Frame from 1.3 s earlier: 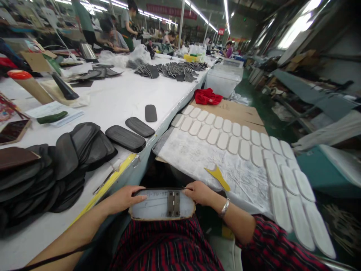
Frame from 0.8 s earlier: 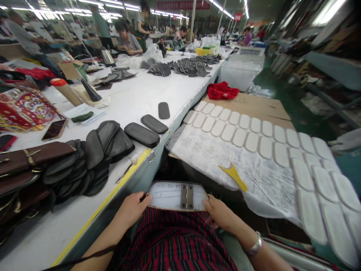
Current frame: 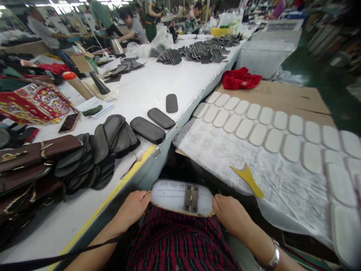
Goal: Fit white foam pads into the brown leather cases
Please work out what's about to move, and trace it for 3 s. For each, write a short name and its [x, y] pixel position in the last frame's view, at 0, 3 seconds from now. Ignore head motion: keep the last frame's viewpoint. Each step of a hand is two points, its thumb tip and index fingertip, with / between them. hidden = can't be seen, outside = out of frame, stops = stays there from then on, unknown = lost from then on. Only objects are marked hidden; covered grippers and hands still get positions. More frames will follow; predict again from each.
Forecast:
brown leather case on hinged oval form: [182, 198] [175, 196]
left hand: [152, 194]/[149, 206] [151, 189]/[147, 199]

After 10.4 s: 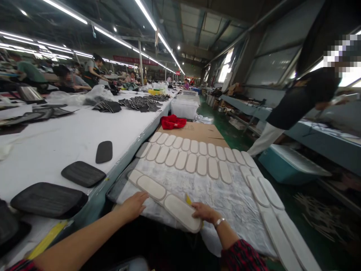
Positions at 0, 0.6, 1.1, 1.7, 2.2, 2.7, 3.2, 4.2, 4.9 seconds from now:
white oval foam pad: [182, 212] [181, 221] [174, 240] [127, 255] outside outside outside outside outside
left hand: [144, 205]/[149, 196] [159, 201]/[166, 195] [160, 199]/[162, 194] outside outside outside outside outside outside
right hand: [194, 217]/[188, 212] [187, 223]/[187, 228] [187, 233]/[184, 233] outside/[138, 249] outside outside outside [155, 235]/[155, 225] outside

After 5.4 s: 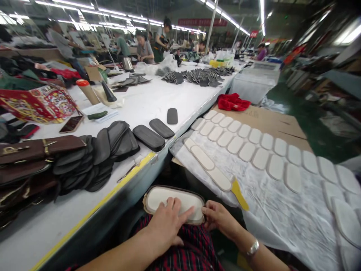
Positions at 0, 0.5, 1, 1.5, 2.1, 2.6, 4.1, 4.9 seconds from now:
brown leather case on hinged oval form: [174, 205] [177, 205] [177, 206] [176, 204] [176, 204] [175, 201] [174, 202] [182, 207]
white oval foam pad: [175, 204] [179, 205] [178, 205] [177, 204] [178, 204] [176, 201] [176, 206] [183, 207]
left hand: [183, 247]/[193, 205] [160, 213]/[163, 200] [142, 204]/[139, 189] [150, 192]/[157, 197] [153, 192]/[159, 185] [158, 190]/[164, 177] [161, 195]/[170, 190] [178, 204]/[183, 197]
right hand: [204, 209]/[210, 213] [204, 207]/[210, 213] [204, 207]/[210, 213] [204, 206]/[210, 212] [204, 207]/[210, 213] [204, 207]/[209, 207] [172, 186]/[167, 189] [192, 196]/[185, 194]

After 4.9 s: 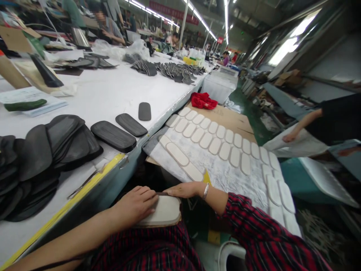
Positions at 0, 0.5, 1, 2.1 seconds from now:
brown leather case on hinged oval form: [155, 212] [151, 213] [149, 211] [143, 207]
white oval foam pad: [157, 210] [154, 211] [150, 208] [141, 204]
left hand: [151, 208]/[157, 199] [150, 227]/[161, 205] [155, 226]/[160, 219] [130, 219]/[121, 192]
right hand: [166, 197]/[159, 196] [171, 205]/[168, 188] [170, 225]/[168, 226] [137, 228]/[145, 190]

